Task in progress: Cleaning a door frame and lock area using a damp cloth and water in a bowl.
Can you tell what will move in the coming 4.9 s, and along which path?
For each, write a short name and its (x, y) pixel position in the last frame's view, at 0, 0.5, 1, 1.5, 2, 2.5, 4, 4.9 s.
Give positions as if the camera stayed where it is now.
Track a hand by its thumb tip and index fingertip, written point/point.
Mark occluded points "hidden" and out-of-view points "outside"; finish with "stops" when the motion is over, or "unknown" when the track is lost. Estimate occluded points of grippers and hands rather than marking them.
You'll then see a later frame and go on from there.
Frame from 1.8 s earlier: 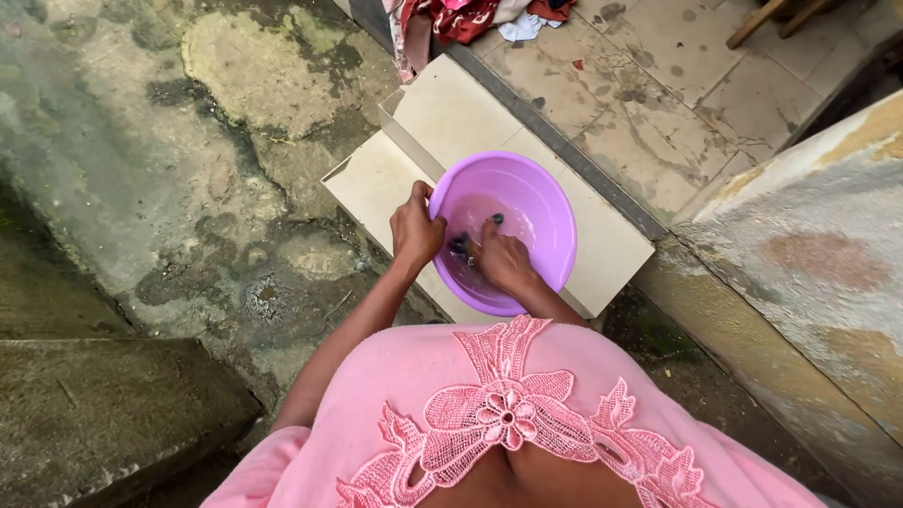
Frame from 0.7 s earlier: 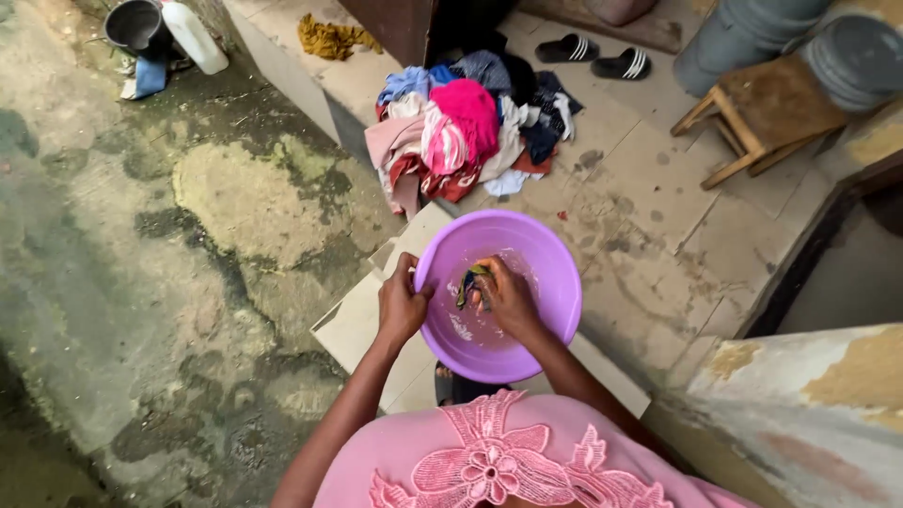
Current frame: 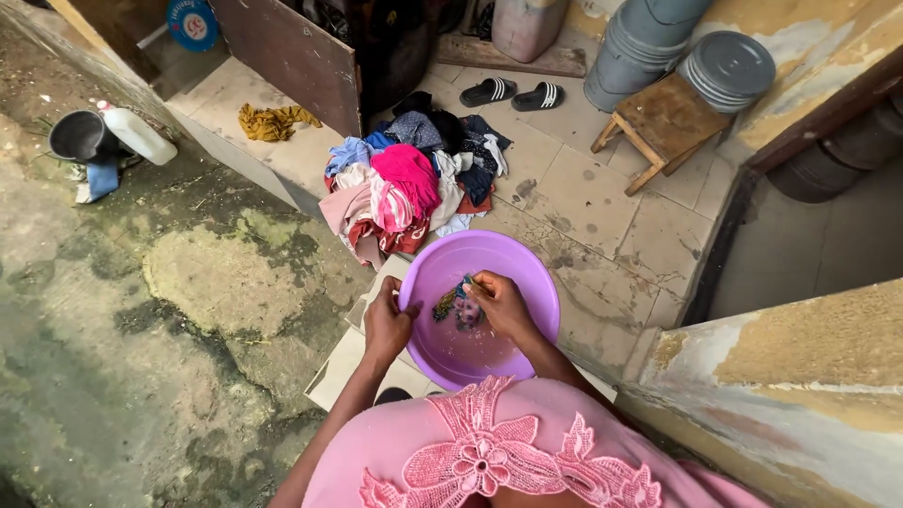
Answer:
purple plastic bowl: (480, 310) (473, 296) (475, 271) (533, 270) (631, 255) (688, 197) outside outside
green and blue patterned cloth: (459, 303) (450, 290) (459, 277) (544, 250) (616, 239) (680, 185) outside (731, 70)
left hand: (418, 303)/(404, 294) (414, 280)/(401, 262) (415, 262)/(402, 239) (473, 247)/(466, 231) (568, 221)/(564, 204) (624, 169)/(623, 148) outside (736, 49)/(734, 49)
right hand: (465, 287)/(467, 293) (457, 285)/(477, 283) (459, 261)/(450, 260) (538, 256)/(545, 246) (614, 251)/(635, 234) (704, 219)/(700, 183) outside (883, 9)/outside

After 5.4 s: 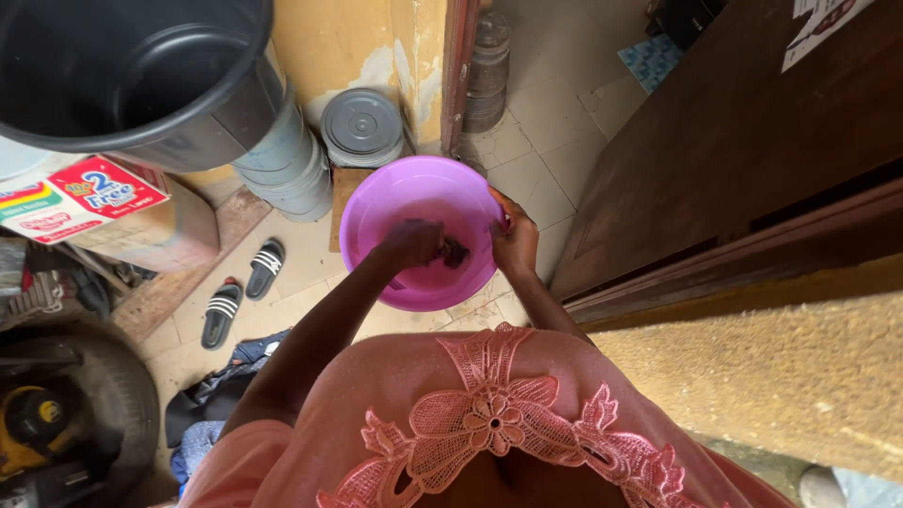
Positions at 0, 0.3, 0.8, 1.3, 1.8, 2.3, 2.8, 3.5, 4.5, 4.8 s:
purple plastic bowl: (423, 233) (427, 215) (357, 252) (226, 358) (92, 474) (9, 500) outside outside outside outside
green and blue patterned cloth: (450, 251) (439, 219) (367, 253) (243, 353) (116, 464) (62, 489) outside outside outside outside
left hand: (439, 242)/(432, 235) (440, 220)/(425, 205) (365, 263)/(356, 258) (254, 362)/(223, 361) (121, 469)/(106, 473) (46, 506)/(43, 504) outside outside outside outside
right hand: (492, 221)/(491, 185) (493, 204)/(495, 168) (423, 218)/(411, 186) (288, 304)/(267, 275) (153, 392)/(107, 374) (49, 413)/outside outside outside outside outside

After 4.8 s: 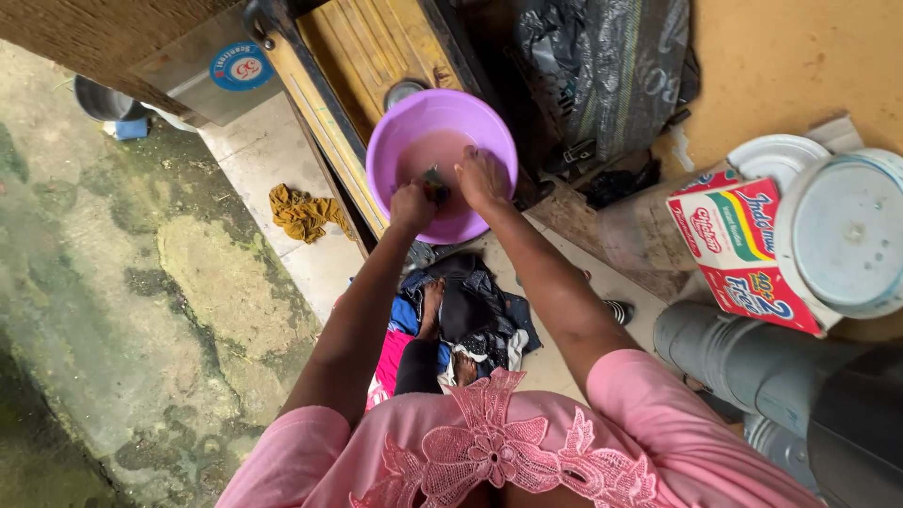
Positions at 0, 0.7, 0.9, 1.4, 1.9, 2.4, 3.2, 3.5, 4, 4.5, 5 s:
green and blue patterned cloth: (432, 185) (440, 170) (458, 171) (456, 151) (456, 162) (449, 193) (439, 175) (450, 149) (440, 138) stops
left hand: (429, 200)/(422, 187) (440, 162)/(456, 160) (446, 163)/(457, 161) (450, 140)/(454, 149) (454, 155)/(451, 168) (417, 186)/(413, 189) (426, 152)/(441, 149) (442, 136)/(452, 155) (430, 121)/(439, 157) (434, 124)/(441, 149) (432, 122)/(445, 147)
right hand: (454, 169)/(466, 155) (451, 176)/(453, 159) (469, 168)/(470, 150) (455, 161)/(465, 139) (458, 156)/(463, 160) (477, 187)/(479, 184) (426, 160)/(441, 159) (457, 136)/(466, 136) (439, 132)/(452, 143) (442, 130)/(447, 146) (443, 122)/(448, 139)

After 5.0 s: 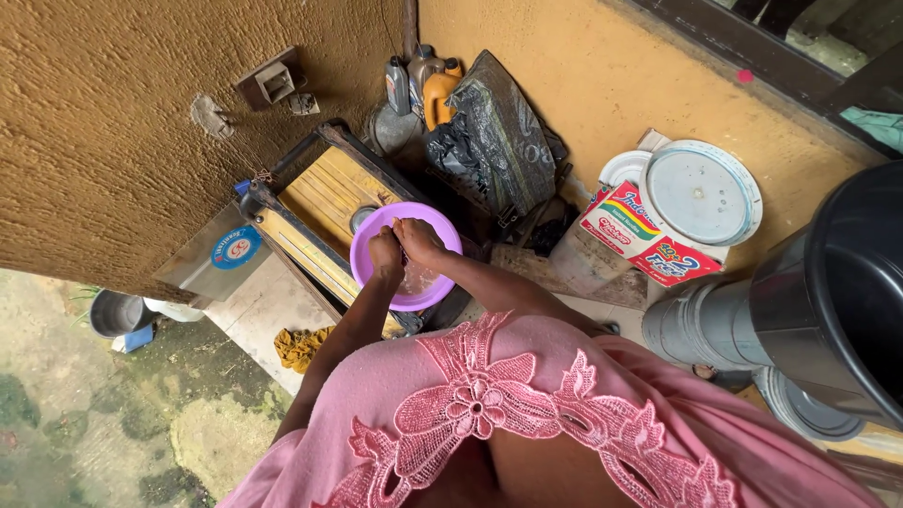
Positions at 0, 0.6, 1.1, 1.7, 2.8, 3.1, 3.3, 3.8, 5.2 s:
green and blue patterned cloth: (397, 230) (398, 230) (411, 261) (487, 261) (671, 396) (761, 432) (794, 469) outside outside
left hand: (384, 223)/(400, 237) (385, 221)/(403, 239) (401, 243)/(413, 254) (481, 233)/(482, 244) (667, 358)/(674, 355) (751, 378)/(757, 373) (796, 427)/(800, 430) outside outside
right hand: (391, 218)/(400, 231) (394, 220)/(401, 229) (415, 254)/(416, 254) (491, 252)/(486, 242) (692, 379)/(668, 383) (788, 461)/(777, 440) (825, 488)/(822, 484) outside outside

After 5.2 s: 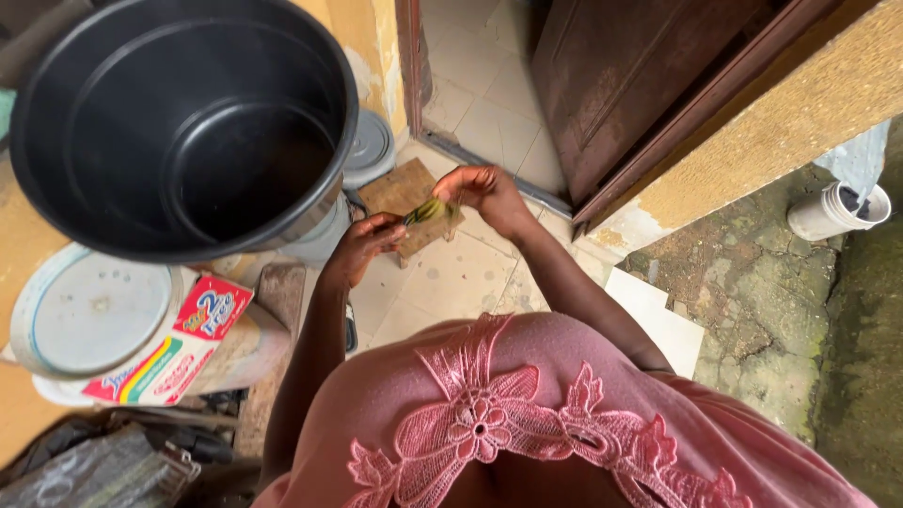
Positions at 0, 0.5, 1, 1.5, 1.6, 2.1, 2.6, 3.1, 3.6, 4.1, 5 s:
green and blue patterned cloth: (427, 213) (465, 201) (605, 141) (637, 120) (648, 117) (680, 70) (658, 41) outside outside outside outside
left hand: (398, 225)/(405, 225) (447, 175)/(446, 171) (571, 155)/(572, 157) (635, 81)/(623, 83) (648, 76)/(640, 73) (658, 31)/(659, 40) (633, 32)/(638, 36) outside outside outside outside
right hand: (443, 192)/(438, 190) (486, 208)/(487, 207) (635, 113)/(634, 126) (652, 143)/(655, 150) (674, 130)/(674, 140) (724, 61)/(721, 68) (698, 40)/(693, 39) outside outside outside (756, 1)/outside

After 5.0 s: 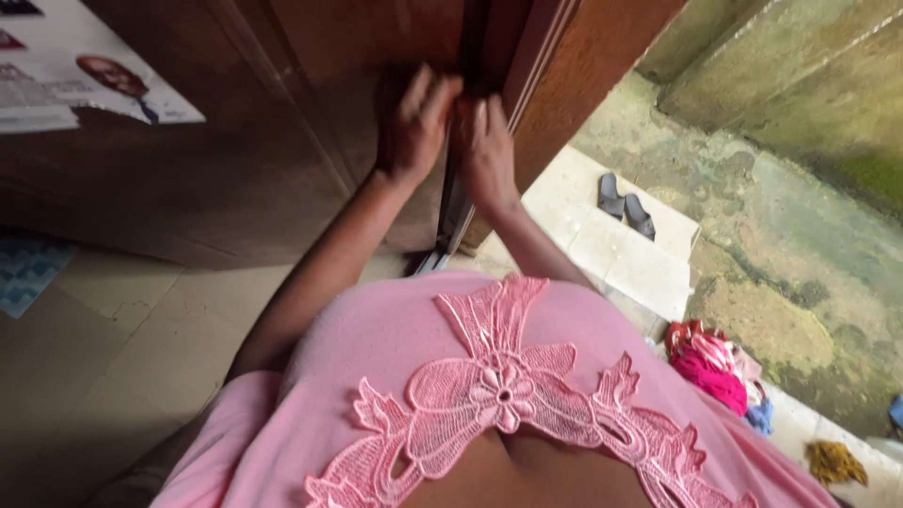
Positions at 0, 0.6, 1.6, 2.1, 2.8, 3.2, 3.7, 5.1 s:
green and blue patterned cloth: (459, 92) (446, 64) (396, 152) (353, 30) (313, 26) (324, 127) (264, 39) (419, 153)
left hand: (443, 105)/(450, 91) (426, 66)/(424, 51) (367, 154)/(369, 145) (307, 37)/(281, 18) (264, 37)/(245, 22) (305, 135)/(293, 130) (229, 55)/(210, 51) (401, 156)/(398, 159)
right hand: (462, 127)/(464, 108) (449, 95)/(447, 75) (407, 174)/(390, 150) (377, 47)/outside (332, 68)/(309, 16) (346, 159)/(324, 129) (305, 101)/(281, 65) (422, 191)/(413, 164)

